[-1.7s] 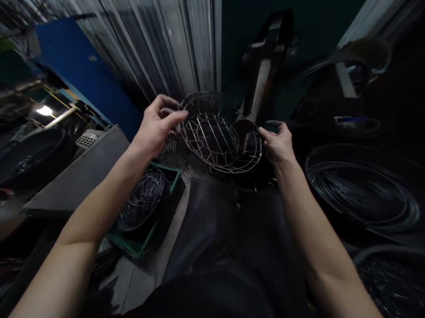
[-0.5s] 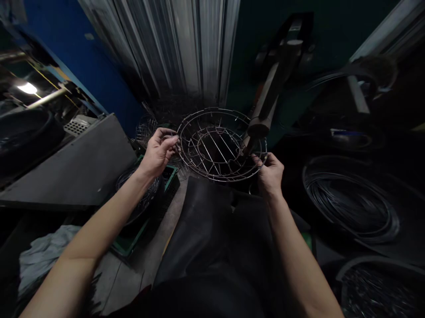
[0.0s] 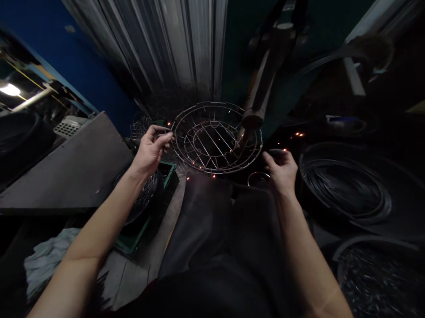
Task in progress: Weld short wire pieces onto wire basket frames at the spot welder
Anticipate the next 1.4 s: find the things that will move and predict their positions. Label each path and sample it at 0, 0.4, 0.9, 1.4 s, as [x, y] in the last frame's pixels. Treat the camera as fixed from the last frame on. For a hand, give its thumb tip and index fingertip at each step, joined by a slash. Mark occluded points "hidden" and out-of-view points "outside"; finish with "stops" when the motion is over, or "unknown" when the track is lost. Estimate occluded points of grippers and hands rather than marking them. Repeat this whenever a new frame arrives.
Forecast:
left hand: [175, 137]/[168, 134] [173, 141]/[166, 139] [172, 147]/[166, 146] [170, 145]/[165, 143]
right hand: [263, 155]/[271, 155] [288, 190]/[291, 188] [267, 145]/[264, 141] [257, 148]/[261, 144]

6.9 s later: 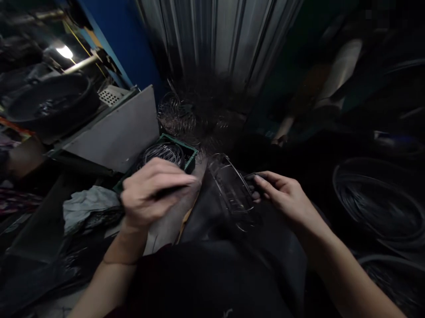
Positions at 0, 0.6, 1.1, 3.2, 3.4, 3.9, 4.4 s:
round wire basket frame: [232, 190] [247, 204] [243, 196] [259, 203] [255, 198] [258, 195] [263, 191]
large wire ring: hidden hidden hidden hidden hidden [384, 91] [305, 214]
right hand: [255, 177]/[250, 179] [260, 196]/[254, 201] [263, 207]/[254, 206] unknown

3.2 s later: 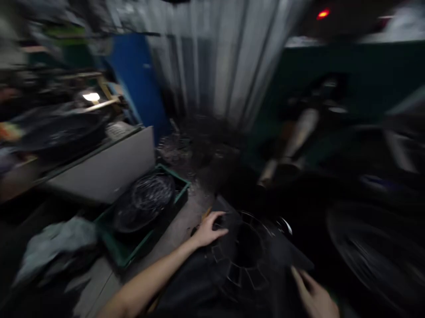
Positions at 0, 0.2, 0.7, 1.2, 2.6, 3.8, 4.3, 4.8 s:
round wire basket frame: [242, 254] [238, 247] [241, 242] [239, 242] [242, 240] [252, 258] [243, 250] [243, 250]
large wire ring: hidden hidden [339, 145] [298, 270] [241, 242] [256, 259] [244, 251] [244, 251]
round wire grate with parallel bars: hidden hidden hidden hidden hidden hidden [147, 194] [166, 208]
left hand: [224, 231]/[222, 214] [226, 220]/[225, 207] [225, 219]/[226, 208] [216, 199]/[229, 201] [213, 216]/[215, 210] [213, 221]/[214, 213] [132, 200]/[128, 200] [155, 185]/[158, 185]

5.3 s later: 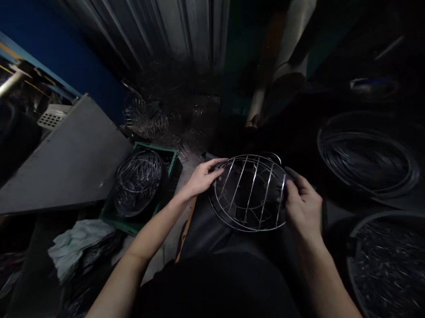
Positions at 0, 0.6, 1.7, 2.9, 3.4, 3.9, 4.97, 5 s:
round wire basket frame: [247, 198] [247, 194] [245, 182] [251, 177] [249, 182] [252, 184] [254, 156] [254, 154]
large wire ring: [247, 195] [247, 194] [245, 180] hidden hidden hidden hidden hidden
round wire grate with parallel bars: [251, 192] [247, 188] [252, 179] hidden hidden hidden hidden hidden
left hand: [224, 165]/[228, 157] [223, 171]/[226, 163] [221, 186]/[217, 169] [252, 182]/[253, 156] [239, 183]/[257, 163] [236, 185]/[255, 169] [230, 159]/[247, 143] [230, 159]/[247, 142]
right hand: [286, 178]/[283, 169] [282, 192]/[279, 181] [283, 198]/[266, 189] [403, 233]/[401, 229] unknown

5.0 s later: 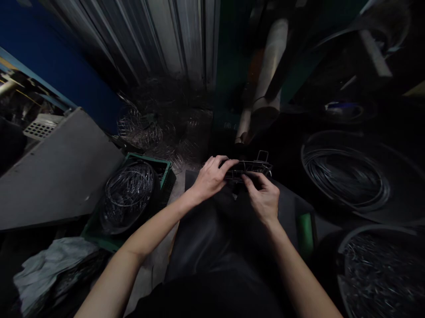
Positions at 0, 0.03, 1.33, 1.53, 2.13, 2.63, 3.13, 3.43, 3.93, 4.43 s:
round wire basket frame: [244, 171] [244, 169] [250, 152] [250, 151] [245, 152] stops
short bent wire piece: [242, 178] [242, 175] [244, 161] stops
left hand: [221, 176]/[236, 161] [221, 175]/[236, 160] [230, 157]/[238, 144] stops
right hand: [245, 176]/[243, 175] [245, 175]/[243, 174] [245, 160]/[244, 158] stops

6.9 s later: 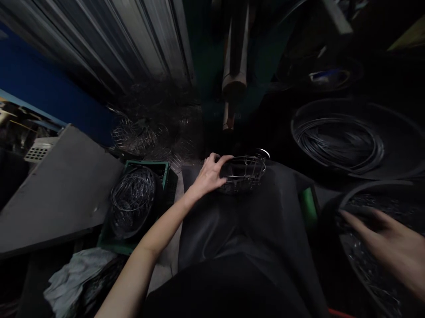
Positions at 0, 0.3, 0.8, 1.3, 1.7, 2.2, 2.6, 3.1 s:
round wire basket frame: [238, 173] [237, 169] [233, 165] [227, 159] [231, 149] [231, 141] stops
short bent wire piece: hidden [253, 180] [249, 165] [234, 161] [231, 153] [230, 146] stops
left hand: [223, 177]/[233, 157] [222, 175]/[232, 156] [221, 171]/[229, 152] [216, 165]/[223, 147] [218, 159]/[222, 141] [218, 151]/[222, 134] [217, 148]/[222, 131] [216, 148]/[223, 132]

